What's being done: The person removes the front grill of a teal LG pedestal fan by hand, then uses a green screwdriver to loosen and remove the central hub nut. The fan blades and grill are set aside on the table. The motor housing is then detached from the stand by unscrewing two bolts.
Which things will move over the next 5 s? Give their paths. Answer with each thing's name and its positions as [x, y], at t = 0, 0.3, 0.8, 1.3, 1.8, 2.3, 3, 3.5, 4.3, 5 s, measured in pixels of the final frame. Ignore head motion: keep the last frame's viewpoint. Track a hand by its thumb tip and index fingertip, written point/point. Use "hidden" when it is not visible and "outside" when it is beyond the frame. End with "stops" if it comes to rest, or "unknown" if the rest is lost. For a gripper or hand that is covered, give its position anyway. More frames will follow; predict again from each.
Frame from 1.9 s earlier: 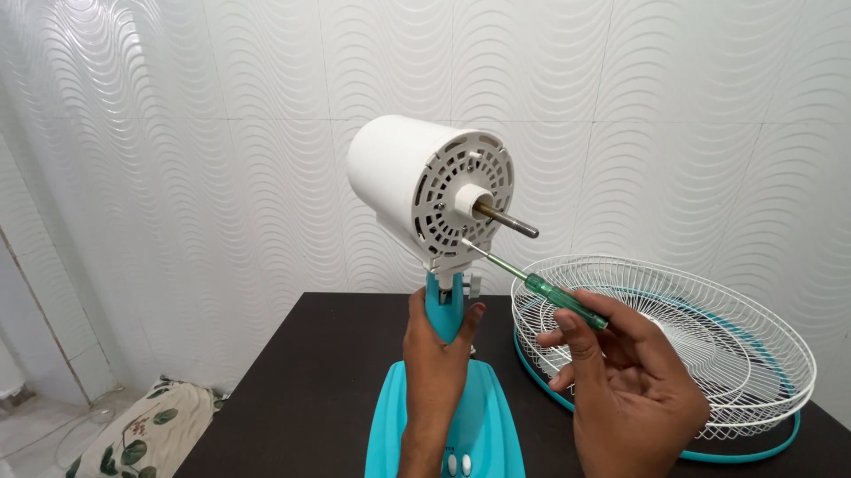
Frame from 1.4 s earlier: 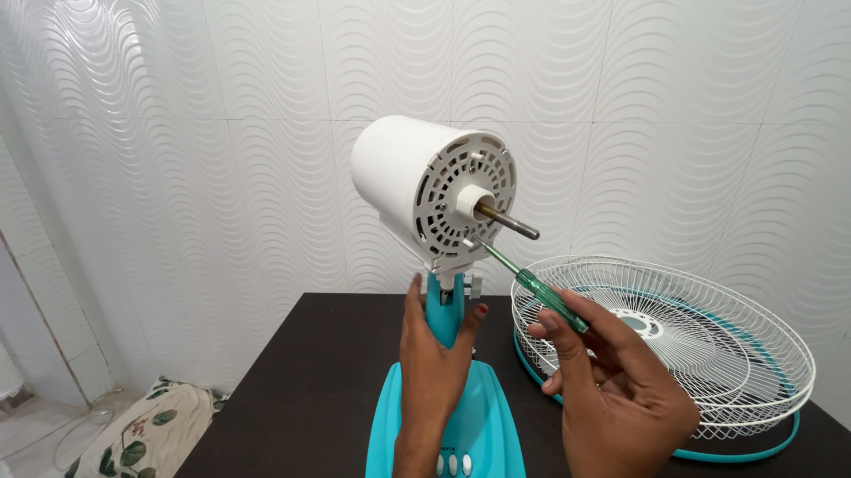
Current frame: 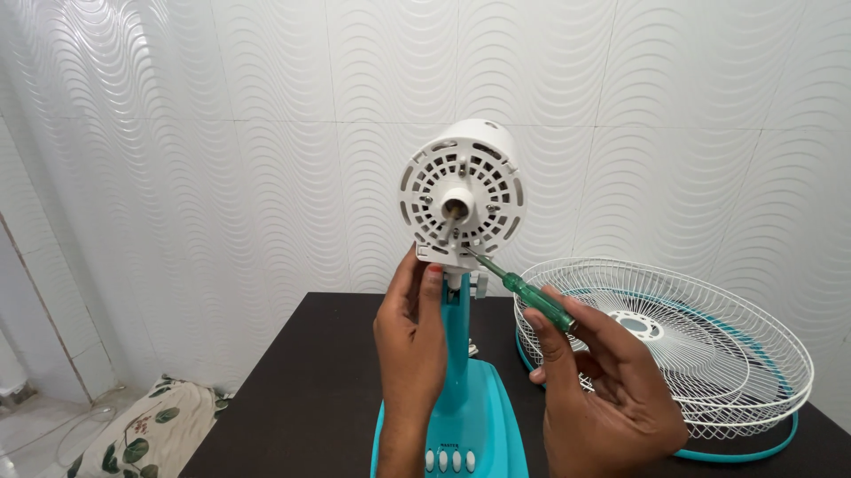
green screwdriver: [524, 289] [527, 289] [533, 288] [532, 284] [534, 280] [530, 282] [527, 280] [527, 285] [529, 278] [534, 276]
left hand: [433, 265]/[425, 239] [453, 275]/[428, 247] [442, 275]/[439, 270] [443, 272]/[442, 275] [443, 271]/[440, 274] [442, 273]/[445, 275] [441, 274]/[442, 269] [441, 276]/[442, 270] [445, 282]/[446, 271] [448, 278]/[446, 268]
right hand: [539, 316]/[568, 296] [540, 318]/[568, 296] [549, 319]/[575, 302] [548, 313]/[575, 294] [545, 309]/[570, 284] [544, 313]/[564, 291] [544, 317]/[570, 296] [545, 324]/[564, 302] [557, 314]/[571, 291] [560, 306]/[579, 293]

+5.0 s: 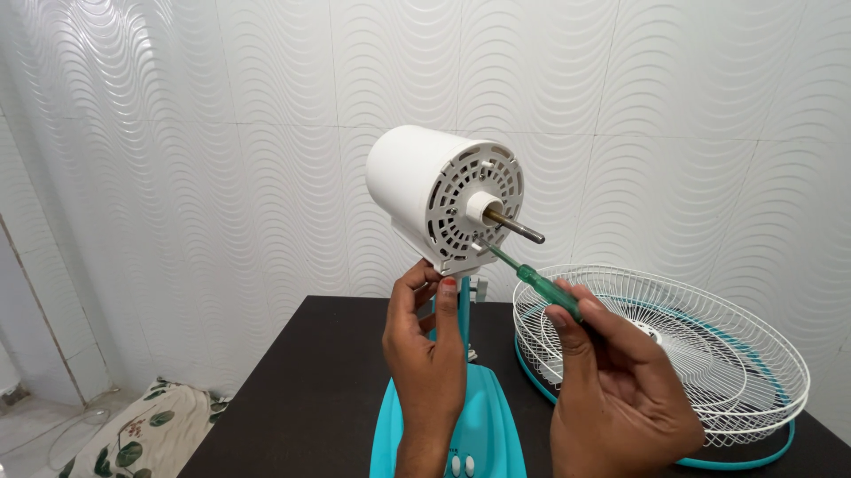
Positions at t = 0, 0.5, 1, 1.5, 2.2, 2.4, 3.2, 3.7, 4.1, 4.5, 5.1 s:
green screwdriver: [536, 280] [536, 281] [543, 279] [601, 316] [533, 337] [514, 338] [514, 357] [506, 389] hidden hidden hidden
teal fan with white motor housing: [455, 240] [457, 242] [455, 239] [453, 239] [436, 244] stops
left hand: [449, 281]/[448, 272] [449, 284]/[448, 271] [458, 296]/[421, 267] [475, 303]/[439, 294] [461, 318]/[433, 293] [466, 318]/[442, 297] [470, 325]/[430, 293] [472, 324]/[436, 295] [472, 329]/[434, 288] [433, 305]/[433, 277] [437, 305]/[434, 276]
right hand: [561, 311]/[580, 298] [553, 317]/[565, 298] [572, 312]/[600, 291] [655, 316]/[658, 300] [502, 310]/[501, 301] [482, 315]/[487, 294] [505, 362]/[514, 343] [509, 410]/[513, 384] [509, 404]/[504, 379] [495, 319]/[496, 293] [465, 306]/[466, 289]

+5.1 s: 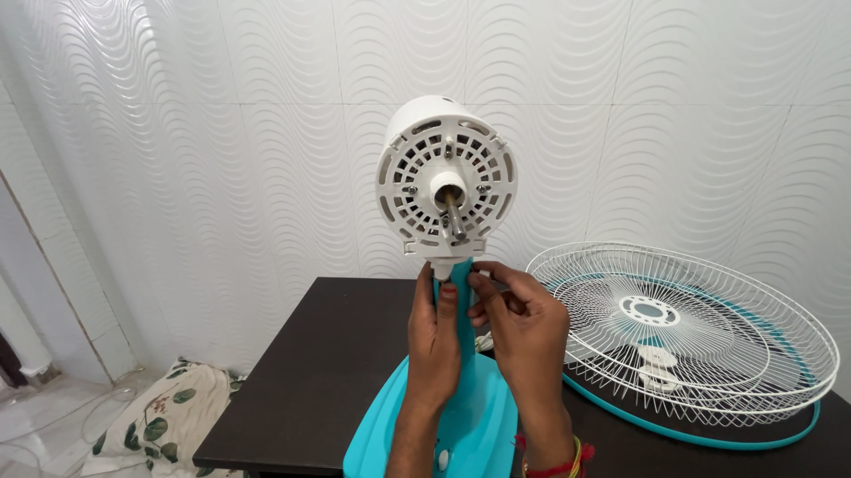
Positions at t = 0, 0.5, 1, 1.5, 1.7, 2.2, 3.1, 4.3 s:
left hand: [446, 284]/[445, 254] [451, 285]/[450, 256] [450, 283]/[453, 257] [453, 283]/[444, 257] [452, 284]/[445, 256] [450, 283]/[448, 257] [472, 255]/[479, 251] [474, 258]/[481, 251]
right hand: [476, 285]/[478, 267] [481, 288]/[479, 266] [473, 287]/[475, 266] [493, 294]/[484, 274] [496, 294]/[483, 276] [480, 292]/[481, 291] [476, 281]/[474, 277] [477, 298]/[492, 260]

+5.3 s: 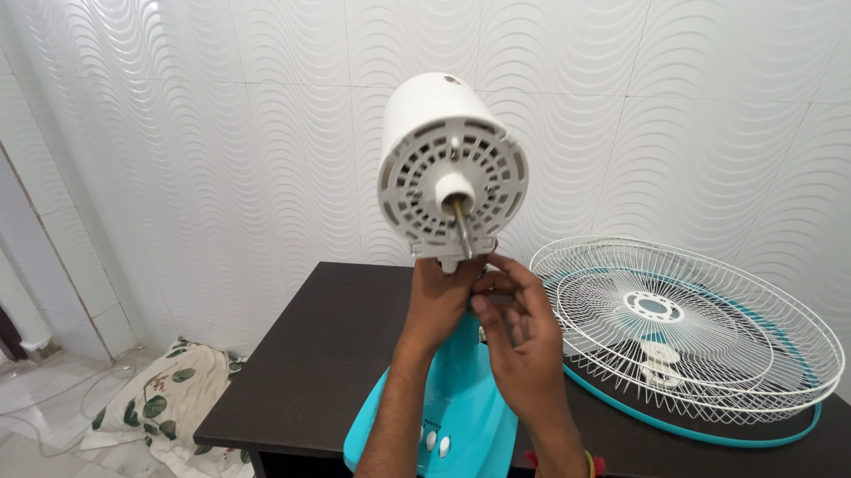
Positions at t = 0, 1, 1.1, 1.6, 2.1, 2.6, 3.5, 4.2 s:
teal fan with white motor housing: [451, 219] [431, 228] [432, 225] [457, 205] [460, 203] [462, 203] [460, 210] [457, 210]
left hand: [481, 250]/[486, 248] [388, 269]/[435, 230] [395, 263]/[436, 225] [501, 274]/[491, 238] [482, 243]/[466, 206] [493, 237]/[470, 194] [496, 234]/[449, 192] [495, 235]/[454, 204]
right hand: [481, 303]/[490, 263] [370, 292]/[509, 183] [370, 289]/[507, 181] [389, 231]/[539, 121] [390, 218]/[533, 116] [394, 213]/[539, 111] [521, 271]/[520, 272] [499, 290]/[498, 258]

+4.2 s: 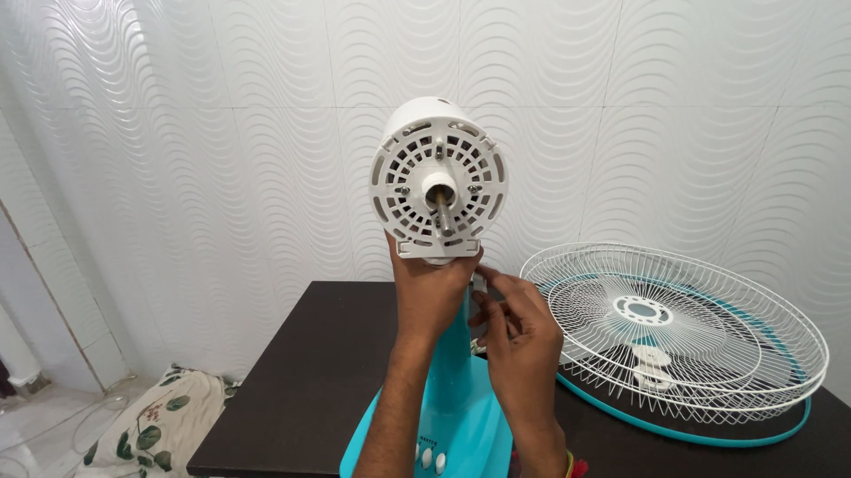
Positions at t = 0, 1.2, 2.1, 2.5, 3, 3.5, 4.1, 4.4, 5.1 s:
right hand: [482, 300]/[480, 268] [479, 299]/[484, 268] [474, 294]/[473, 273] [476, 296]/[472, 274] [484, 301]/[491, 266] [481, 297]/[479, 273] [475, 286]/[479, 266] [475, 294]/[477, 262] [478, 282]/[469, 274]

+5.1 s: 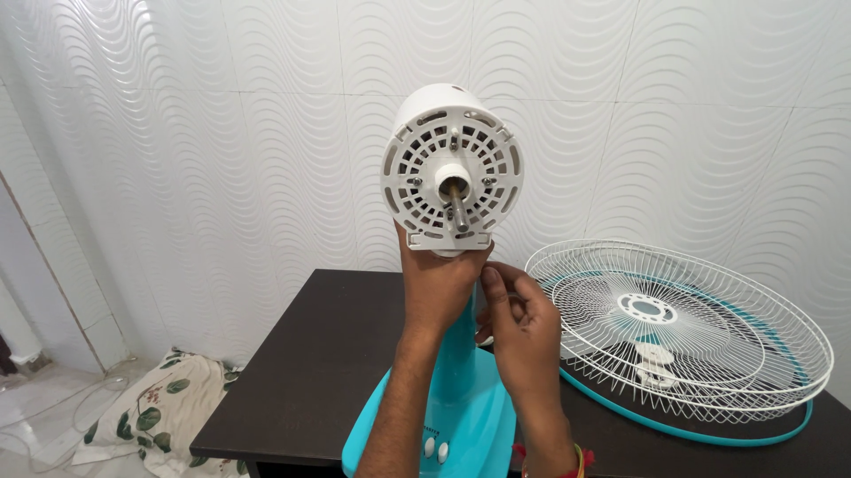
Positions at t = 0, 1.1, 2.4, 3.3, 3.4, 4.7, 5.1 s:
right hand: [487, 274]/[477, 265] [493, 287]/[488, 263] [483, 289]/[487, 258] [512, 278]/[508, 268] [505, 275]/[499, 280] [499, 278]/[498, 272] [497, 279]/[490, 273]

